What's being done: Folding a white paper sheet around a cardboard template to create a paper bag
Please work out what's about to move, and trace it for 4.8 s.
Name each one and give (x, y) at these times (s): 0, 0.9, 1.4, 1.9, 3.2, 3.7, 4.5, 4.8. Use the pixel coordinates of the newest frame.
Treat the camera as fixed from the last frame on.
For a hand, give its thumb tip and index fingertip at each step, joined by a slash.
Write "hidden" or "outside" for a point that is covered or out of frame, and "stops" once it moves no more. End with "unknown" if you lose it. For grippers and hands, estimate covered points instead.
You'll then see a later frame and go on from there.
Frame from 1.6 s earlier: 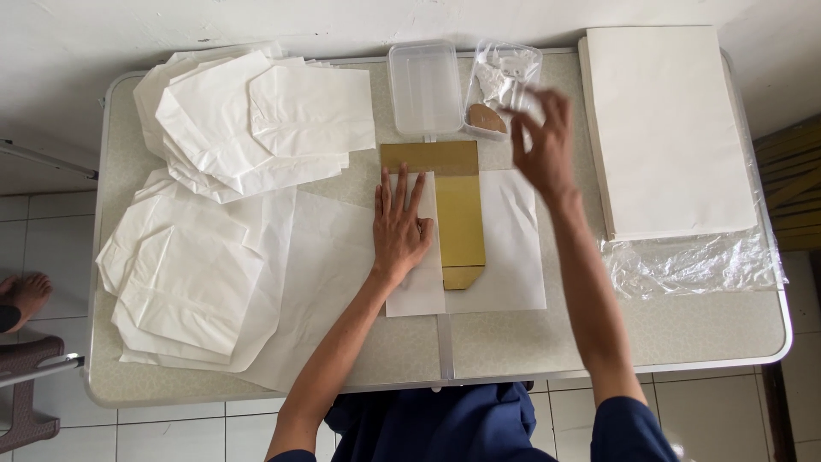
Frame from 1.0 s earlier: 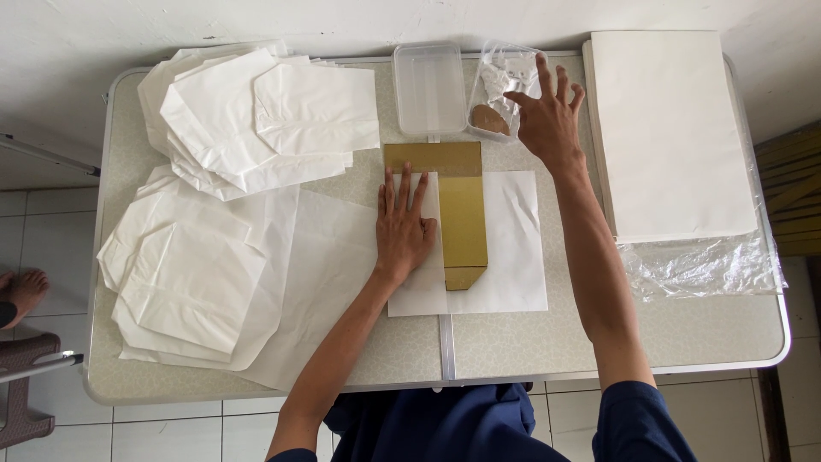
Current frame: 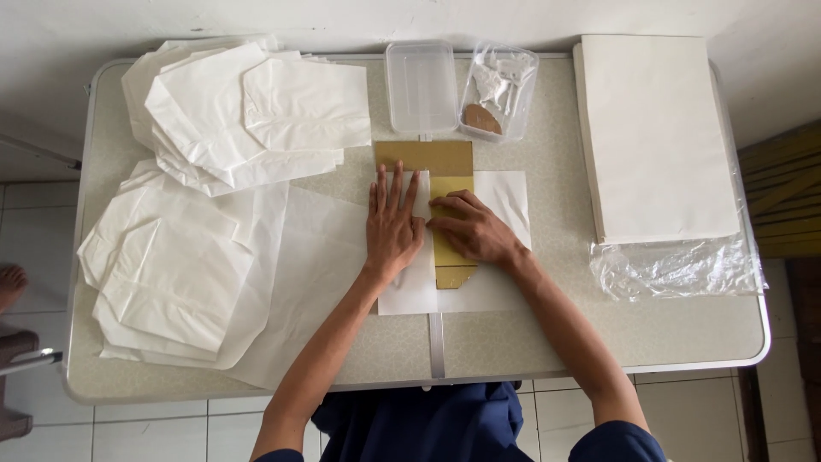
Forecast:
right hand: (443, 228)/(429, 225) (458, 220)/(429, 241) (451, 225)/(429, 248) (450, 230)/(429, 250) (503, 116)/(496, 102) (497, 112)/(497, 81) (488, 111)/(490, 82) (497, 107)/(497, 72)

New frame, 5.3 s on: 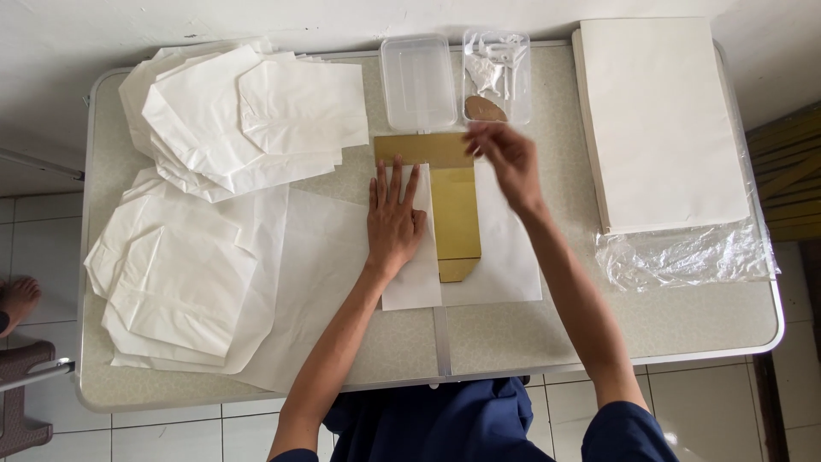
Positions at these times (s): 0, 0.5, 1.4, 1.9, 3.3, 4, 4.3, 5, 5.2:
left hand: (413, 212)/(417, 167) (420, 205)/(419, 166) (416, 202)/(419, 166) (415, 203)/(416, 171) (417, 200)/(415, 164) (419, 217)/(417, 186) stops
right hand: (479, 138)/(469, 130) (443, 244)/(435, 240) (439, 241)/(432, 231) (435, 189)/(428, 165) (444, 260)/(436, 243) (448, 249)/(440, 244) (531, 112)/(522, 98) (527, 112)/(495, 98) (529, 112)/(499, 100)

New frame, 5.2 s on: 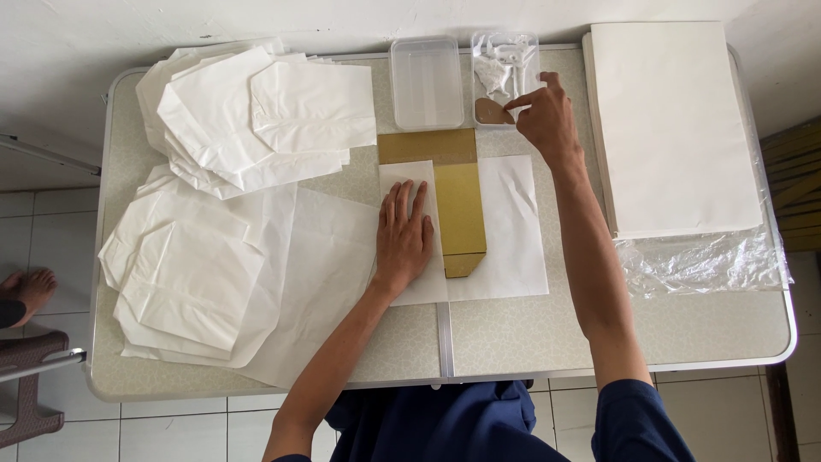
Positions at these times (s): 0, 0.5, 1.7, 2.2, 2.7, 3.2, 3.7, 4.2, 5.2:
right hand: (537, 115)/(507, 102) (535, 116)/(514, 101) (474, 254)/(443, 261) (492, 231)/(458, 226) (519, 104)/(513, 87) (506, 107)/(497, 83) (488, 133)/(478, 119) (451, 264)/(443, 261) (447, 272)/(441, 265)

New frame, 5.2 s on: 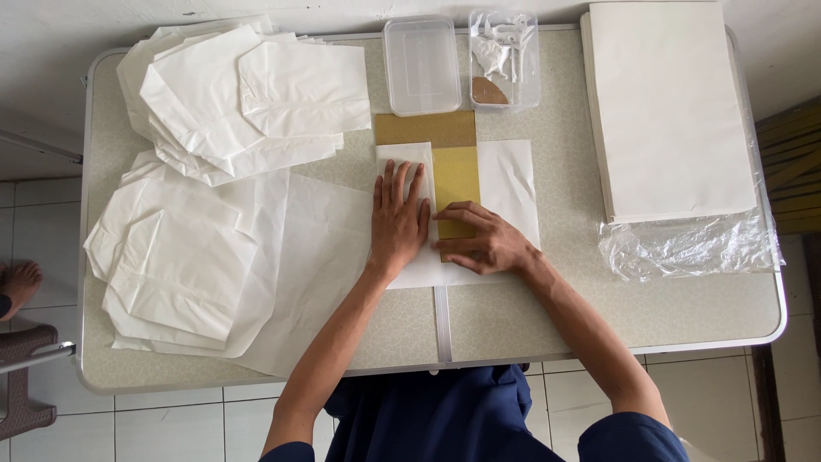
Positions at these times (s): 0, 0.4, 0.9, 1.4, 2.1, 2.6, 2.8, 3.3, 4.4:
left hand: (428, 200)/(423, 167) (428, 200)/(423, 167) (427, 199)/(424, 168) (427, 200)/(422, 167) (427, 201)/(422, 169) (420, 212)/(421, 202) (414, 217)/(421, 200) (432, 230)/(421, 200) (418, 228)/(423, 199)
right hand: (444, 258)/(438, 251) (443, 242)/(436, 233) (447, 243)/(433, 231) (450, 281)/(438, 263) (456, 280)/(444, 265) (474, 193)/(461, 185) (464, 197)/(454, 187) (489, 124)/(477, 115) (522, 73)/(504, 53)

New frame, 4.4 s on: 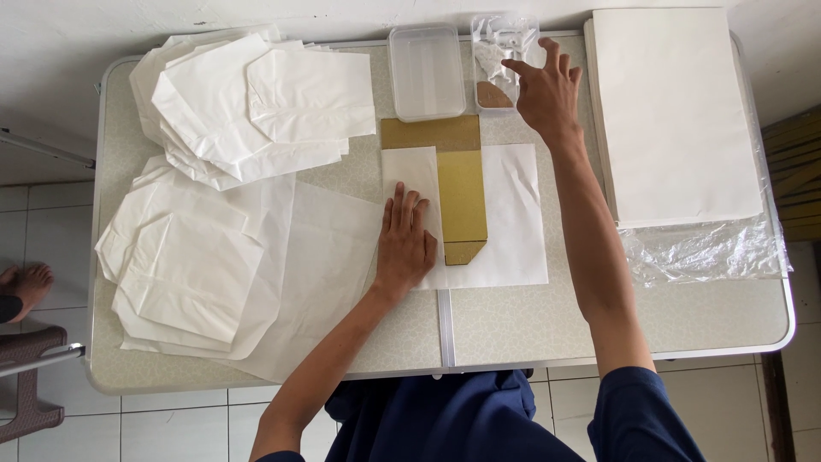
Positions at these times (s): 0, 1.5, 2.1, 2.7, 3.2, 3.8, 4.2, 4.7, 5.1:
right hand: (526, 80)/(508, 60) (457, 273)/(449, 266) (462, 296)/(445, 283) (461, 307)/(444, 296) (458, 305)/(445, 288) (458, 305)/(445, 286) (462, 285)/(445, 266) (470, 306)/(449, 287) (455, 301)/(443, 284)

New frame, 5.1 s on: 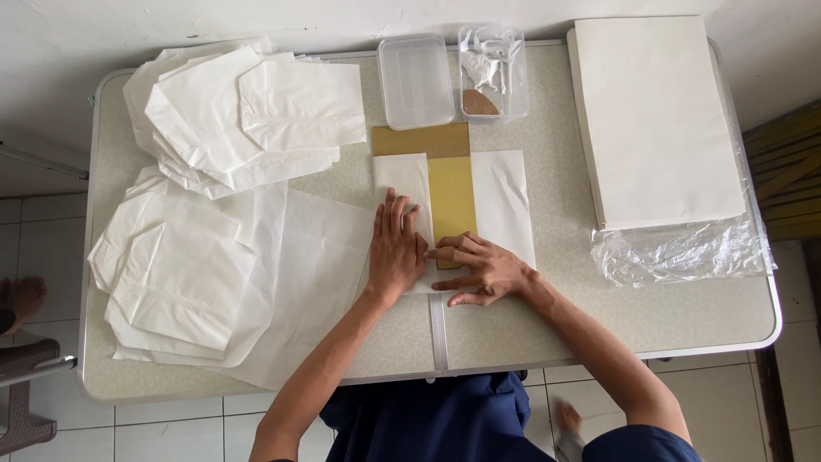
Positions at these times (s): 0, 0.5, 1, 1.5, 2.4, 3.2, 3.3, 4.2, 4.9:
white paper sheet: (454, 222) (454, 221) (453, 221) (452, 223) (434, 224) (425, 223) stops
right hand: (446, 306)/(435, 289) (442, 285)/(434, 274) (489, 240)/(475, 228) (499, 204)/(538, 163) (475, 194)/(507, 145) (432, 191)/(433, 144) (445, 176)/(442, 143) (443, 157)/(439, 124) (441, 159)/(435, 131)

